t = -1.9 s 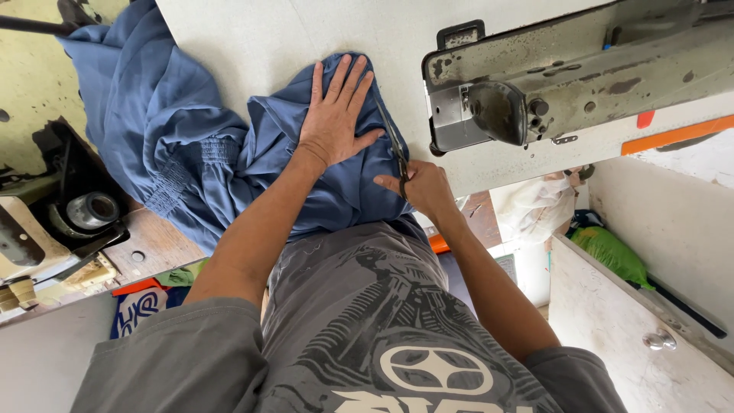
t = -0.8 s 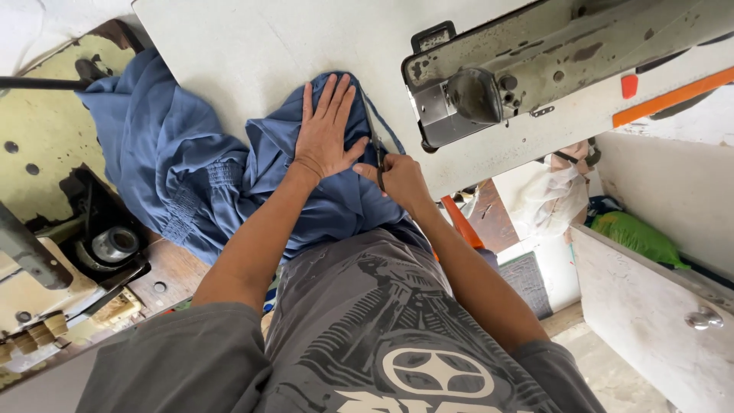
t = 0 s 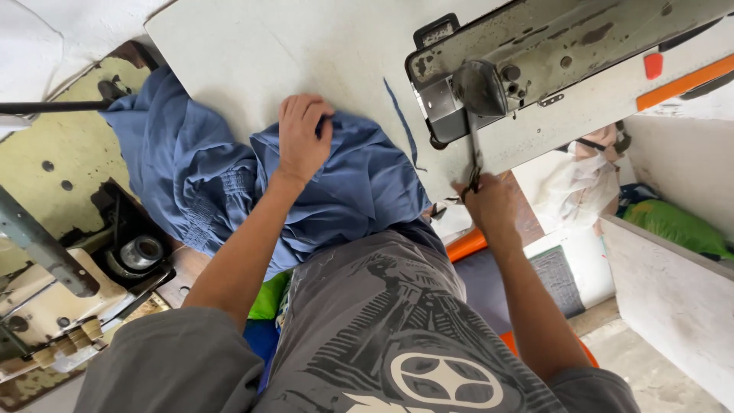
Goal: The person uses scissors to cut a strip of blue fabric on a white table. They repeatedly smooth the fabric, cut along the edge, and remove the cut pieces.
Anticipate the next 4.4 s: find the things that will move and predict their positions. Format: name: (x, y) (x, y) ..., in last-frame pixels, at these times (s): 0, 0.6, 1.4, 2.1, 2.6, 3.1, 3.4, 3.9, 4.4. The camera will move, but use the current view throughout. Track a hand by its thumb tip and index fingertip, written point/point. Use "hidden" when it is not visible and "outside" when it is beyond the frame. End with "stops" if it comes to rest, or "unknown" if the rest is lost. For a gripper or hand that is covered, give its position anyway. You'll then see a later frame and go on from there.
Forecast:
blue fabric garment: (252, 184) (241, 194) (225, 232) (218, 277) (261, 189) (253, 161) (249, 151) (258, 160) (254, 165)
metal scissors: (474, 161) (489, 137) (489, 137) (489, 137) (489, 137) (489, 137) (489, 137) (490, 138) hidden
left hand: (327, 117)/(331, 117) (320, 166)/(322, 174) (269, 233)/(281, 238) (112, 323)/(101, 319) (245, 61)/(248, 55) (310, 39)/(308, 8) (388, 200)/(385, 182) (396, 200)/(389, 166) (392, 200)/(386, 165)
right hand: (454, 191)/(470, 192) (345, 186)/(352, 155) (447, 190)/(438, 180) (352, 272)/(361, 270) (364, 208)/(364, 213) (397, 182)/(401, 175) (413, 192)/(416, 180) (487, 159)/(494, 146) (424, 276)/(433, 278)

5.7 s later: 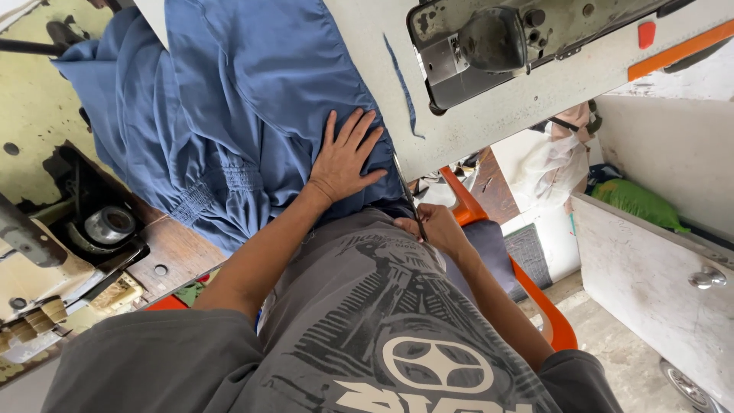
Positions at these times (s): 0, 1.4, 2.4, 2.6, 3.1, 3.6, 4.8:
blue fabric garment: (235, 126) (228, 122) (226, 102) (228, 105) (226, 106) (223, 102) (246, 115)
metal scissors: (411, 204) (405, 181) (412, 180) (436, 177) (404, 163) (403, 160) (384, 130)
left hand: (388, 170)/(383, 130) (367, 108)/(363, 72) (354, 58)/(349, 71) (358, 64)/(344, 66) (360, 65)/(346, 60) (360, 60)/(344, 54) (341, 32)/(328, 24)
right hand: (397, 226)/(420, 231) (386, 198)/(423, 203) (398, 192)/(419, 207) (419, 197)/(433, 213) (387, 179)/(428, 179) (386, 176)/(423, 181) (363, 139)/(405, 144)

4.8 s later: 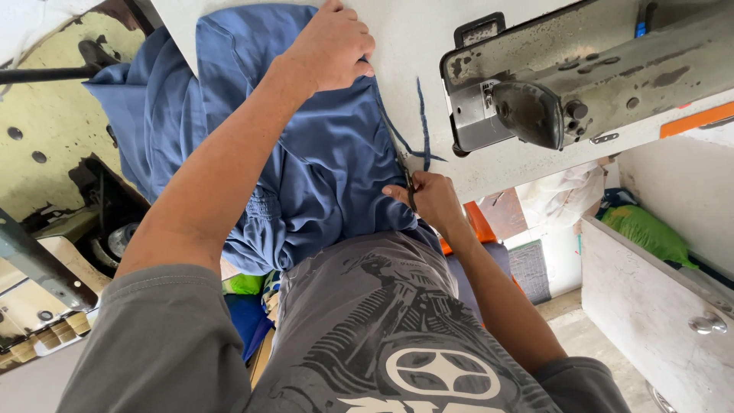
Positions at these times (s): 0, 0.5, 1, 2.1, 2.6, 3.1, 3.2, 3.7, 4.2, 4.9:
blue fabric garment: (270, 149) (269, 150) (267, 150) (267, 208) (258, 253) (275, 244) (277, 247) (263, 315) (262, 183) (263, 179)
metal scissors: (406, 178) (400, 166) (397, 159) (511, 163) stops
left hand: (372, 73)/(359, 63) (365, 60)/(354, 52) (357, 48)/(351, 53) (391, 157)/(382, 153) (339, 240)/(322, 258) (369, 259)/(368, 253) (362, 254)/(361, 249) (206, 359)/(222, 369) (362, 75)/(356, 83) (388, 129)/(373, 102)
right hand: (384, 189)/(426, 197) (375, 177)/(420, 182) (372, 170)/(416, 176) (414, 188)/(434, 160) (454, 237)/(448, 233) (460, 244)/(454, 244) (460, 250)/(453, 250) (374, 348)/(378, 339) (435, 210)/(438, 206) (505, 195)/(511, 183)

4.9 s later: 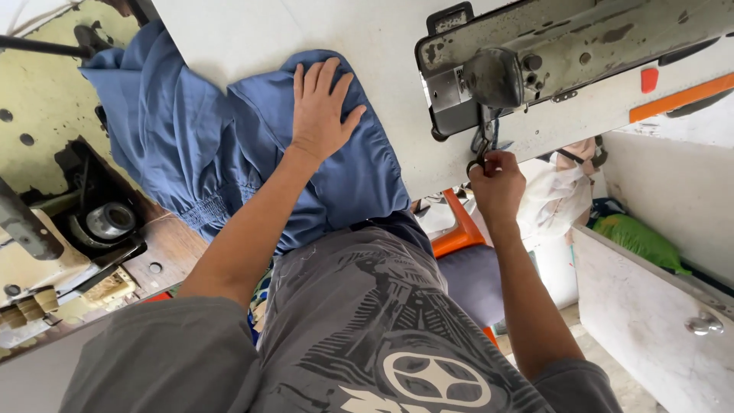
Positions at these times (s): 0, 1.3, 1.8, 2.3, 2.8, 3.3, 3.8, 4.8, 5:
blue fabric garment: (241, 149) (236, 153) (233, 150) (233, 152) (229, 151) stops
metal scissors: (484, 143) (413, 221) (408, 206) (402, 192) (397, 186) (397, 178) (387, 155) (365, 127) (362, 122)
left hand: (364, 102)/(349, 77) (357, 103)/(346, 77) (358, 103)/(346, 77) (364, 109)/(347, 75) (362, 108)/(346, 75) (361, 108)/(346, 74) (359, 109)/(344, 73) (355, 109)/(338, 84) (350, 104)/(337, 86)
right hand: (480, 171)/(487, 160) (397, 239)/(432, 242) (396, 229)/(426, 235) (383, 212)/(415, 218) (379, 202)/(417, 206) (381, 197)/(414, 203) (374, 179)/(413, 183) (348, 152)/(386, 160) (344, 145)/(379, 155)

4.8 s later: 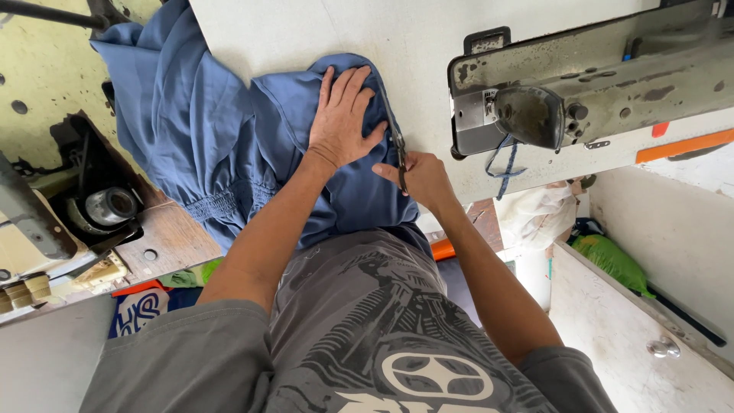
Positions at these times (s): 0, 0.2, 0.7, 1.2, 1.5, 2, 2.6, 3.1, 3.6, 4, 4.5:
blue fabric garment: (250, 151) (249, 151) (254, 152) (249, 183) (247, 204) (259, 273) (277, 254) (289, 273) (255, 299) (299, 197) (276, 158)
metal scissors: (398, 147) (396, 142) (491, 191) (529, 172) (529, 172) (529, 172) (529, 172) (529, 172) (529, 172) (529, 172) (533, 168)
thin blue fabric strip: (391, 115) (391, 115) (470, 149) (490, 143) stops
left hand: (385, 122)/(371, 95) (381, 118)/(370, 97) (358, 71)/(344, 57) (371, 174)/(364, 169) (311, 214)/(307, 228) (184, 246)/(180, 225) (360, 265)/(340, 246) (355, 265)/(353, 256) (133, 381)/(142, 382) (306, 68)/(308, 69) (369, 56)/(366, 61)
right hand: (375, 167)/(411, 179) (372, 160)/(406, 174) (472, 207)/(469, 217) (392, 182)/(400, 168) (489, 207)/(480, 207) (453, 280)/(455, 275) (491, 268)/(493, 265) (479, 291)/(481, 288) (357, 346)/(354, 336) (389, 227)/(390, 225) (484, 178)/(497, 173)

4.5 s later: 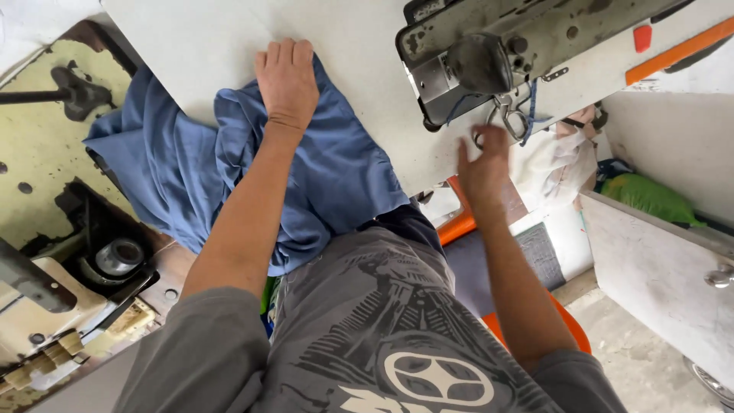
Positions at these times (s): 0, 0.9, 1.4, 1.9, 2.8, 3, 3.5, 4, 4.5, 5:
blue fabric garment: (247, 172) (237, 170) (231, 174) stops
metal scissors: (502, 115) (448, 216) (411, 221) (407, 220) (391, 197) (393, 194) (385, 182) (381, 174) (376, 162) (360, 143)
thin blue fabric strip: (460, 104) (437, 153) (390, 186) (390, 186) (390, 186) (390, 186) (390, 186) hidden hidden hidden
left hand: (306, 50)/(307, 57) (353, 103)/(326, 74) (354, 102)/(326, 72) (352, 102)/(326, 73) (351, 102)/(325, 72) (350, 102)/(324, 72) (339, 104)/(324, 71) (339, 103)/(323, 69) (338, 101)/(316, 68) (336, 102)/(316, 68)
right hand: (461, 140)/(472, 132) (439, 229)/(448, 244) (408, 241)/(434, 243) (398, 239)/(428, 242) (377, 218)/(416, 217) (383, 216)/(420, 219) (371, 204)/(411, 202) (370, 196)/(409, 195) (370, 186)/(410, 185) (350, 173)/(389, 177)

